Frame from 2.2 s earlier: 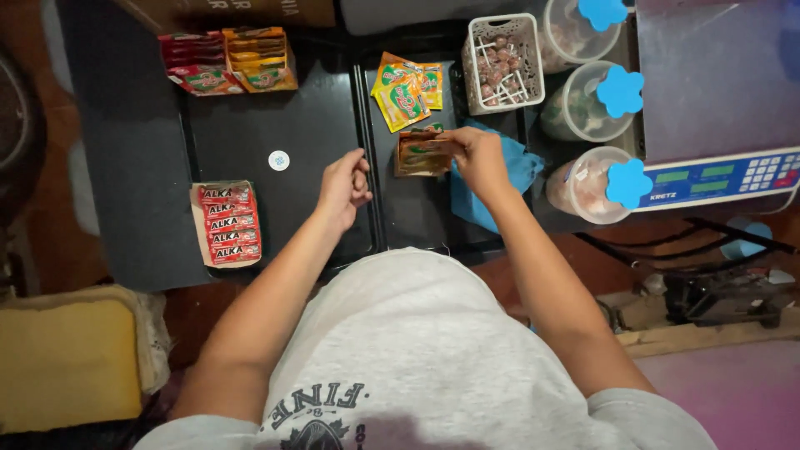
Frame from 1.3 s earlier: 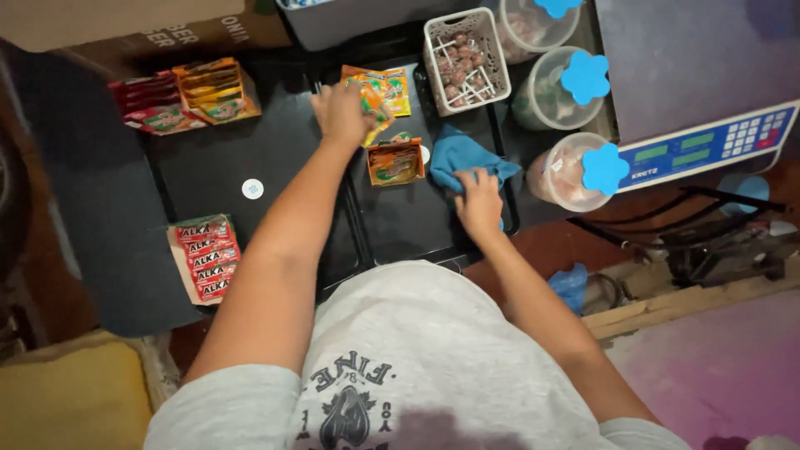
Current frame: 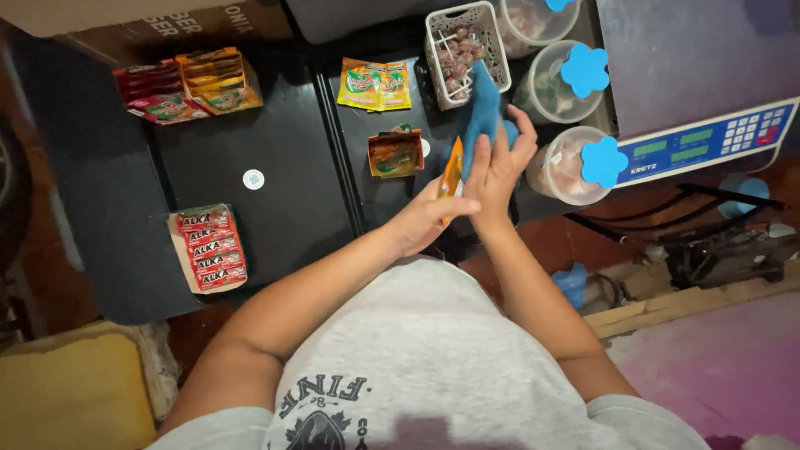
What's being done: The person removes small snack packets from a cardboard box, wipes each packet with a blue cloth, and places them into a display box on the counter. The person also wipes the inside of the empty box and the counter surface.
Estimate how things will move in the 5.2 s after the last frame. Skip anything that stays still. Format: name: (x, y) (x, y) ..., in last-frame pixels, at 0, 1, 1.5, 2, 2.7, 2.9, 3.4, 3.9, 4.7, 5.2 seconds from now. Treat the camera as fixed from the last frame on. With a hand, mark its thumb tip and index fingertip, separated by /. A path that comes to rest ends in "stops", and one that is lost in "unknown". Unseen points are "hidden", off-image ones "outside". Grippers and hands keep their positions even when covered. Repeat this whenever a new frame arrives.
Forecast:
blue cloth: (484, 115) (472, 163) (472, 163) (472, 163) (472, 163) (464, 163) (471, 159) (436, 154) (480, 144) (456, 182)
yellow-orange snack packet: (451, 175) (389, 151) (386, 153) hidden hidden hidden hidden hidden hidden hidden
yellow-orange snack packet: (360, 84) (360, 84) (360, 84) (360, 84) (360, 84) (360, 84) (361, 88) (386, 117) (448, 193) (400, 162)
left hand: (481, 204)/(486, 175) (361, 177)/(363, 182) (382, 179)/(365, 133) (389, 180)/(370, 145) (399, 188)/(366, 134) (349, 118)/(349, 100) (353, 94)/(329, 58) (416, 140)/(422, 123) (483, 232)/(485, 167) (388, 183)/(394, 120)
right hand: (482, 138)/(485, 115) (408, 148)/(402, 143) (405, 162)/(408, 142) (390, 154)/(394, 150) (399, 156)/(415, 112) (441, 180)/(453, 147) (457, 170)/(469, 161) (414, 180)/(425, 148) (490, 155)/(512, 120) (460, 160)/(462, 158)

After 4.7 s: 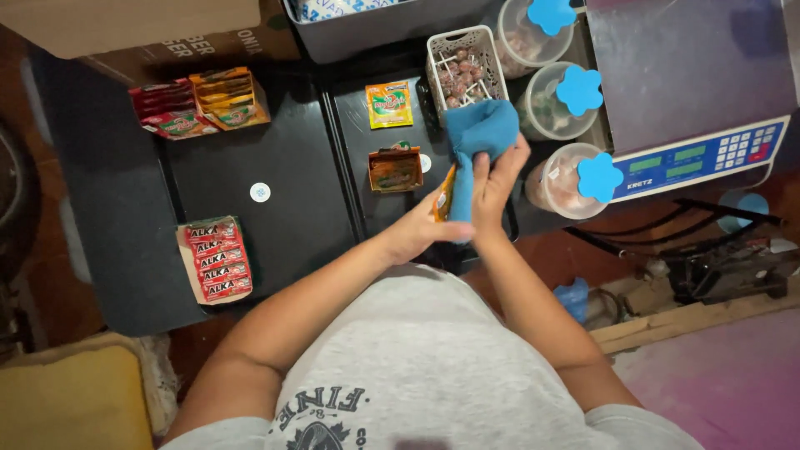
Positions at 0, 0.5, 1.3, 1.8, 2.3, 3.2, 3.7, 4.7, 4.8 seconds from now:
blue cloth: (475, 148) (453, 187) (464, 190) (464, 190) (464, 190) (464, 190) (460, 188) (430, 160) (437, 175)
orange display box: (395, 169) (395, 169) (382, 169) (380, 167) (381, 168) (378, 168) (390, 165) stops
yellow-orange snack packet: (445, 195) (398, 166) (389, 162) (384, 160) (383, 161) hidden hidden hidden hidden
left hand: (478, 233)/(480, 170) (387, 187)/(393, 126) (373, 194)/(355, 128) (379, 197)/(357, 131) (387, 189)/(367, 135) (393, 193)/(362, 136) (357, 137)/(365, 121) (406, 158)/(422, 153) (414, 167)/(429, 155)
right hand: (485, 159)/(506, 126) (457, 167)/(459, 165) (410, 165)/(404, 155) (394, 179)/(392, 163) (394, 171)/(400, 159) (389, 174)/(399, 174) (438, 222)/(447, 180) (402, 184)/(421, 140) (420, 182)/(442, 139)

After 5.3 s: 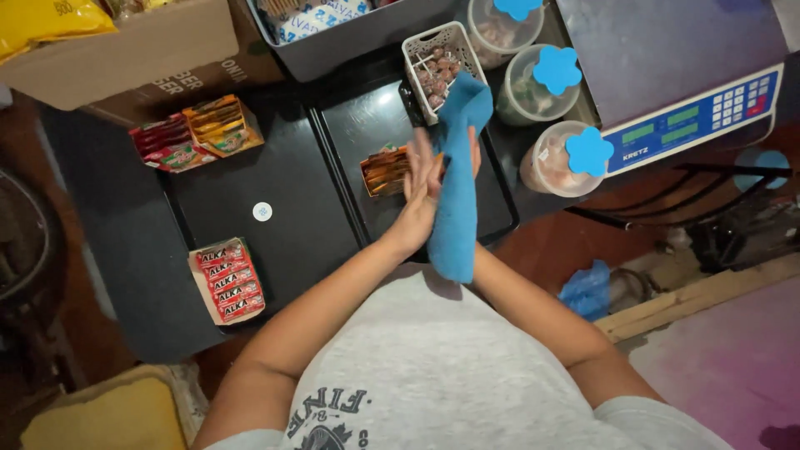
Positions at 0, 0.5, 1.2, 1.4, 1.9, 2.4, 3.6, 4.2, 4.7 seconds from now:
yellow-orange snack packet: hidden (428, 198) (420, 149) (411, 147) (392, 161) (382, 166) (379, 161) hidden hidden
left hand: (437, 178)/(439, 145) (432, 207)/(432, 192) (383, 200)/(380, 171) (376, 190)/(379, 181) (371, 190)/(374, 190) (380, 195)/(374, 188) (383, 195)/(379, 184) (369, 174)/(372, 174) (372, 171)/(374, 171)
right hand: (448, 162)/(461, 132) (466, 152)/(482, 143) (443, 150)/(443, 148) (440, 147)/(444, 142) (425, 150)/(425, 147) (402, 167)/(401, 166) (390, 162)/(395, 162) (393, 190)/(394, 174) (398, 182)/(399, 179)

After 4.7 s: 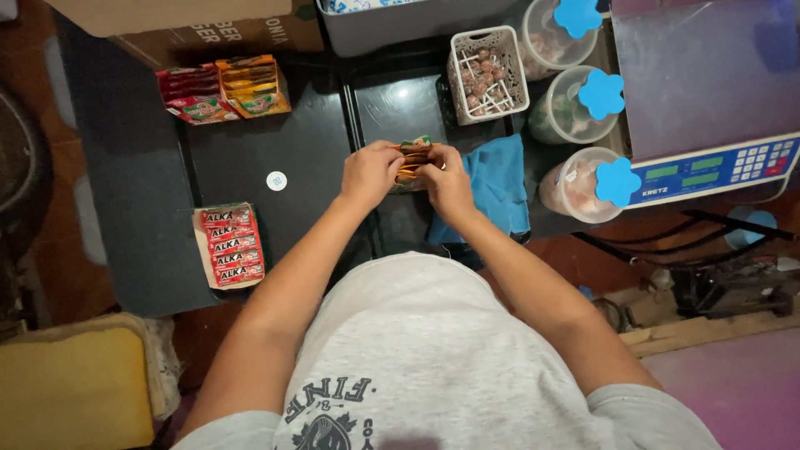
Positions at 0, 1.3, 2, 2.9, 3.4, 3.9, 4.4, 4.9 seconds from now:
orange display box: (412, 166) (450, 146) (428, 158) (417, 167) (430, 161) (425, 140) (414, 142) (340, 108)
left hand: (401, 159)/(402, 159) (417, 142)/(402, 102) (432, 154)/(394, 87) (426, 165)/(390, 100) (413, 147)/(380, 100) (439, 170)/(399, 118) (434, 174)/(389, 99) (328, 171)/(285, 131)
right hand: (422, 174)/(423, 172) (496, 129)/(462, 128) (435, 170)/(459, 128) (446, 158)/(446, 133) (461, 152)/(458, 127) (464, 146)/(464, 127) (459, 142)/(444, 128) (352, 143)/(356, 94)

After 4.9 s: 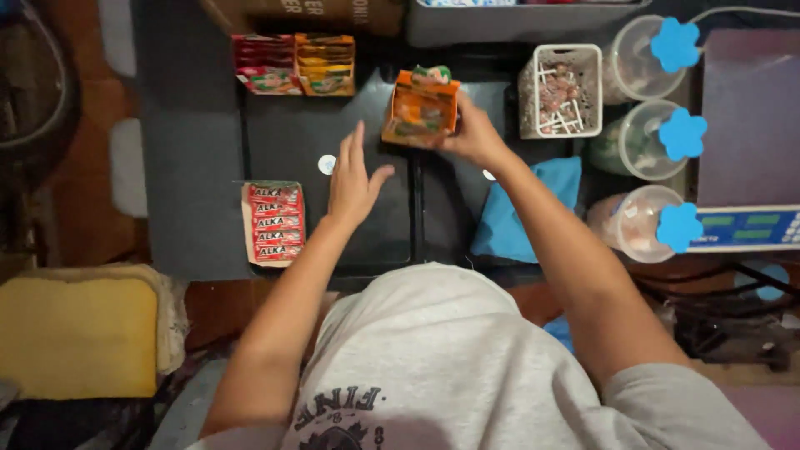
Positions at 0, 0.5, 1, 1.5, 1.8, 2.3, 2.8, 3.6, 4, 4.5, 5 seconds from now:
orange display box: (421, 109) (383, 66) stops
yellow display box: (326, 65) (326, 65) (326, 67) (329, 73) (341, 124) (408, 168) (511, 201) (518, 213) (522, 207) (522, 213) (531, 213)
yellow snack packet: hidden hidden hidden hidden hidden hidden (545, 203) (530, 160) stops
yellow snack packet: hidden hidden hidden hidden hidden hidden hidden (630, 243) (546, 204) (553, 214) (562, 226)
yellow snack packet: hidden hidden hidden hidden hidden hidden hidden hidden (523, 191) (503, 168) (493, 150)
left hand: (394, 169)/(360, 122) (380, 199)/(369, 165) (381, 204)/(367, 175) (372, 196)/(364, 179) (364, 189)/(334, 166) (410, 194)/(368, 138) (512, 203)/(498, 191) (532, 227)/(512, 212) (468, 174)/(458, 160) (493, 170)/(483, 158) (470, 138)/(470, 137)
right hand: (424, 145)/(438, 96) (392, 99)/(398, 63) (342, 95)/(342, 83) (343, 101)/(346, 100) (370, 150)/(373, 153) (442, 186)/(463, 154) (517, 227)/(538, 198) (525, 237)/(541, 211) (535, 234)/(549, 213) (533, 237)/(551, 214) (543, 238)/(561, 216)

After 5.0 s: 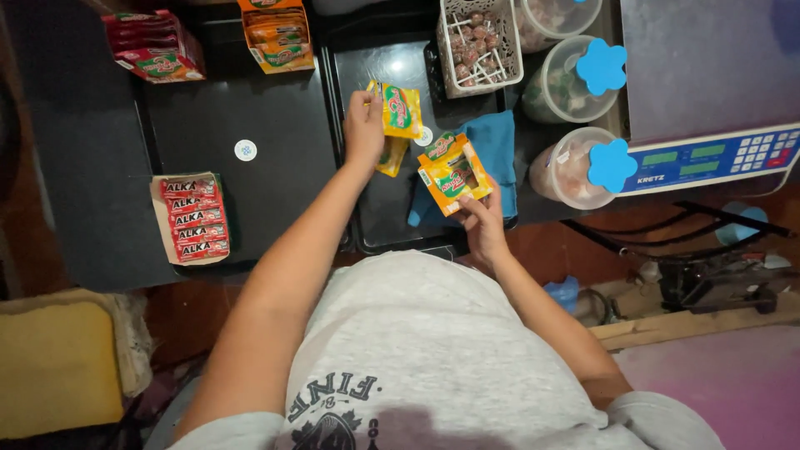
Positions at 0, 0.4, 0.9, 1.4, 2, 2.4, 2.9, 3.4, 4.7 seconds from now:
blue cloth: (488, 157) (488, 157) (488, 157) (488, 157) (488, 157) (488, 157) (488, 157) (488, 157) (467, 169)
yellow display box: (454, 174) (448, 174) (442, 180) (445, 174) (442, 177) (446, 173) (445, 173) (449, 171) (384, 116)
yellow snack packet: hidden hidden hidden hidden (421, 139) (386, 113) hidden hidden hidden
yellow snack packet: hidden hidden hidden hidden hidden (436, 172) (408, 127) (354, 65) (354, 65)
left hand: (375, 101)/(377, 101) (381, 114)/(376, 89) (441, 184)/(425, 166) (397, 138)/(390, 110) (417, 137)/(404, 131) (432, 160)/(426, 151) (397, 118)/(398, 114) (443, 160)/(430, 148) (374, 144)/(351, 126)
right hand: (461, 196)/(482, 171) (454, 197)/(475, 170) (444, 202)/(462, 174) (454, 197)/(475, 170) (451, 196)/(469, 168) (449, 197)/(472, 165) (456, 196)/(473, 169) (452, 195)/(472, 164) (422, 226)/(433, 176)

